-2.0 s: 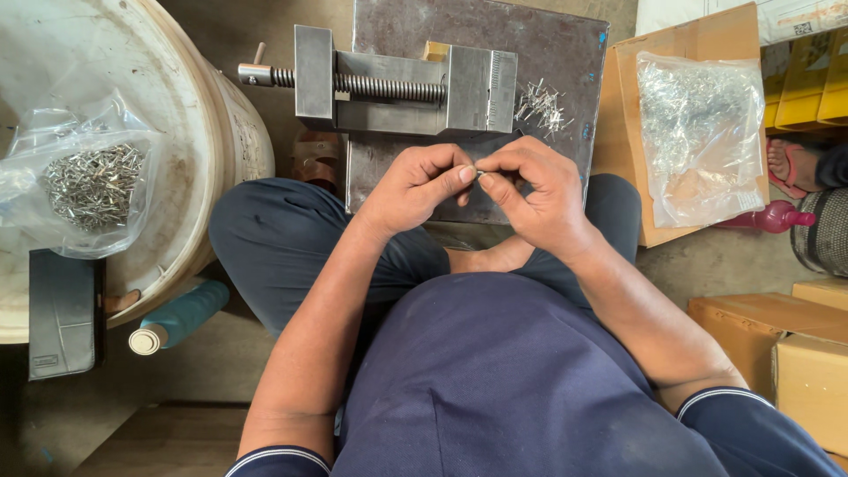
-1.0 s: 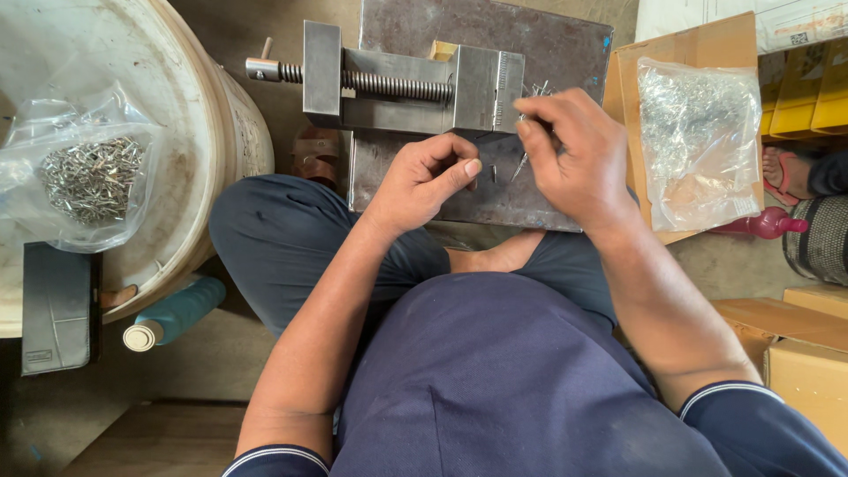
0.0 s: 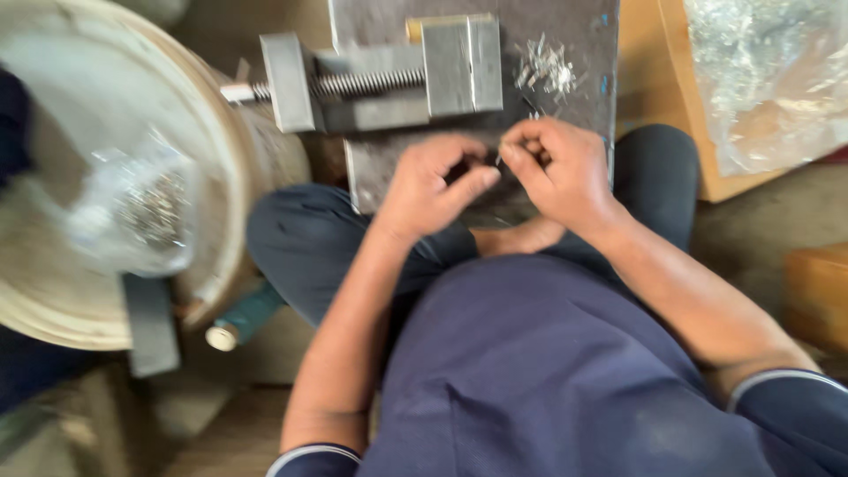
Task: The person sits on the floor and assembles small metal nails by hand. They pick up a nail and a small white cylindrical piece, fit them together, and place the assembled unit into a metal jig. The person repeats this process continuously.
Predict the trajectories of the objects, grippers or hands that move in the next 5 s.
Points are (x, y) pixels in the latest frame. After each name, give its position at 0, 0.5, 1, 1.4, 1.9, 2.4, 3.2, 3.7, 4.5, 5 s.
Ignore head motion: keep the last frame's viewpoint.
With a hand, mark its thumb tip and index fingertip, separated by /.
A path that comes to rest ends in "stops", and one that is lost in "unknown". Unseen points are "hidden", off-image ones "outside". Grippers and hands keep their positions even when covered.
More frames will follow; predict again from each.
small metal nail: (500, 155) (498, 160) (499, 115) (484, 106) (483, 100) (480, 99) hidden hidden hidden hidden
small metal nail: hidden hidden hidden hidden hidden hidden (529, 135) (518, 144) (500, 174) (487, 104)
left hand: (493, 175)/(481, 156) (500, 169)/(497, 165) (483, 161)/(481, 158) (479, 161)/(476, 160) (479, 163)/(478, 160) (478, 163)/(477, 160) (480, 160)/(472, 157) (490, 167)/(479, 155) (501, 185)/(484, 185) (490, 174)/(483, 163)
right hand: (507, 148)/(511, 140) (506, 162)/(503, 155) (511, 116)/(519, 110) (493, 108)/(498, 104) (490, 103)/(497, 97) (486, 102)/(490, 95) (533, 143)/(540, 126) (521, 145)/(524, 140) (507, 175)/(508, 167) (496, 100)/(503, 93)

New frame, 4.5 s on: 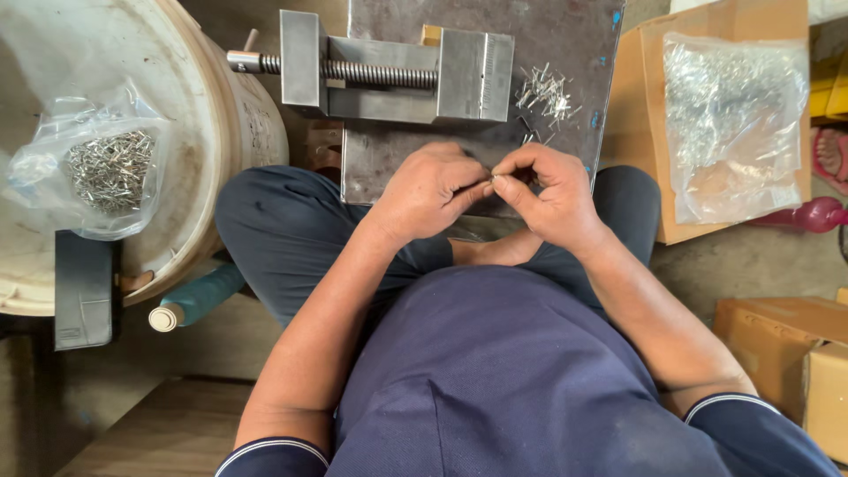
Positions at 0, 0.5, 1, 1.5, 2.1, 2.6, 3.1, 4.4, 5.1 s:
small metal nail: (492, 178) (493, 104) hidden hidden hidden hidden hidden hidden hidden
small metal nail: hidden hidden hidden (520, 147) (494, 168) (498, 151) (491, 112) hidden hidden
small metal nail: hidden hidden hidden hidden hidden hidden hidden (488, 163) (493, 113)
left hand: (492, 188)/(474, 185) (483, 175)/(476, 164) (483, 171)/(476, 159) (478, 171)/(470, 159) (485, 172)/(489, 159) (482, 172)/(480, 171) (479, 168)/(474, 165) (486, 173)/(471, 179) (481, 166)/(478, 155)
right hand: (498, 179)/(499, 172) (502, 102)/(510, 97) (523, 109)/(523, 99) (525, 154)/(531, 143) (512, 161)/(506, 171) (505, 152)/(512, 146) (496, 114)/(502, 109) (498, 165)/(500, 160) (498, 112)/(502, 106)

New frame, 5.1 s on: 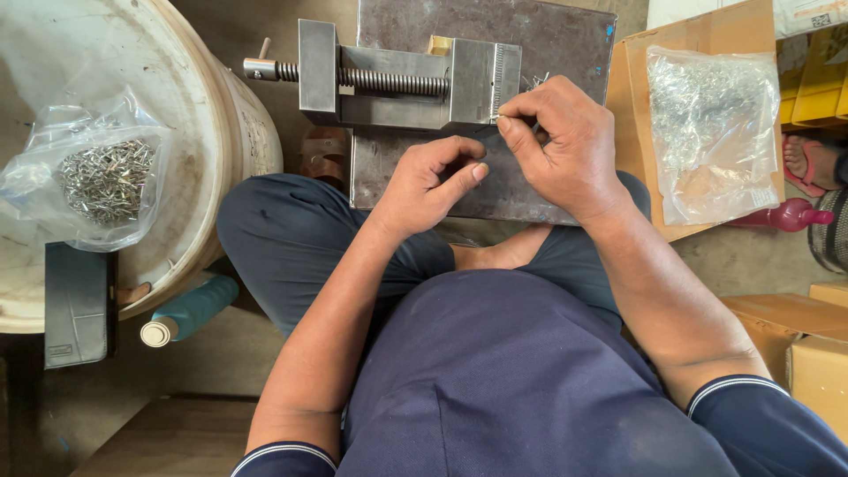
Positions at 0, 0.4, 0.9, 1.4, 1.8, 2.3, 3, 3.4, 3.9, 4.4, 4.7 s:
small metal nail: hidden (539, 154) (539, 154) (518, 162) (492, 170) (489, 174) (490, 119) hidden hidden hidden hidden
left hand: (484, 170)/(480, 160) (475, 167)/(472, 154) (477, 173)/(473, 160) (491, 184)/(481, 167) (494, 182)/(486, 179) (488, 185)/(487, 182) (488, 181)/(490, 132) (486, 178)/(486, 140) (486, 172)/(477, 167) (494, 179)/(485, 180) (489, 176)/(489, 163)
right hand: (502, 117)/(506, 111) (564, 104)/(569, 98) (555, 153)/(558, 144) (526, 154)/(534, 154) (497, 168)/(502, 164) (498, 176)/(500, 171) (496, 119)/(500, 113) (521, 129)/(528, 120) (499, 144)/(515, 143) (499, 163)/(508, 161) (504, 167)/(508, 160)

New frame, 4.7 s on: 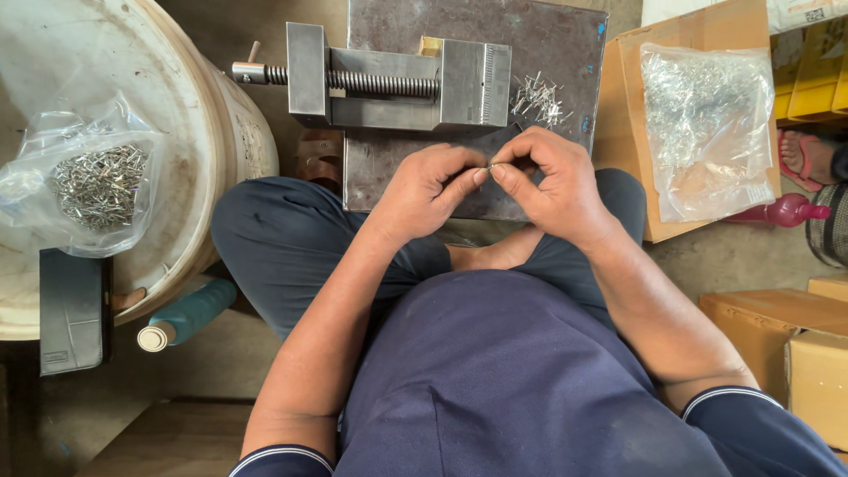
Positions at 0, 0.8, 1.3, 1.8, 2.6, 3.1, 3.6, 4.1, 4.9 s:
small metal nail: (489, 166) (492, 125) (490, 123) (489, 122) (483, 126) hidden hidden hidden hidden
left hand: (484, 178)/(483, 165) (483, 183)/(484, 136) (485, 184)/(486, 136) (485, 186)/(486, 136) (485, 186)/(488, 136) (482, 188)/(486, 141) (485, 182)/(486, 144) (483, 177)/(483, 140) (229, 34)/(253, 39)
right hand: (498, 169)/(502, 161) (501, 125)/(510, 119) (500, 120)/(509, 117) (498, 118)/(509, 115) (491, 128)/(495, 119) (516, 168)/(521, 158) (506, 184)/(512, 170) (503, 185)/(509, 172) (510, 179)/(514, 168)

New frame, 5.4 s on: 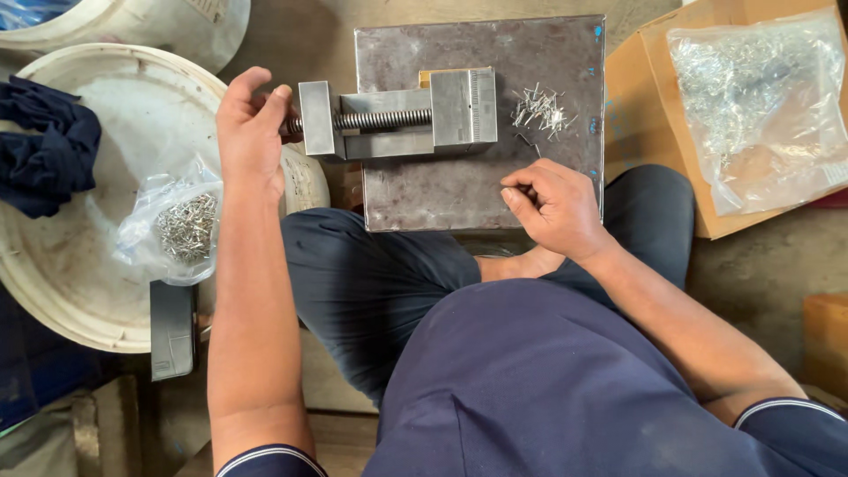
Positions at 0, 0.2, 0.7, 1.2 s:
vise screw with handle: (286, 126) (294, 121) (302, 121) (313, 126)
left hand: (286, 89)/(274, 72) (296, 89)/(273, 69) (297, 83)/(290, 83) (310, 77)/(306, 105)
right hand: (508, 193)/(511, 185) (511, 176)/(514, 165) (378, 161)/(383, 48) (429, 159)/(443, 82)

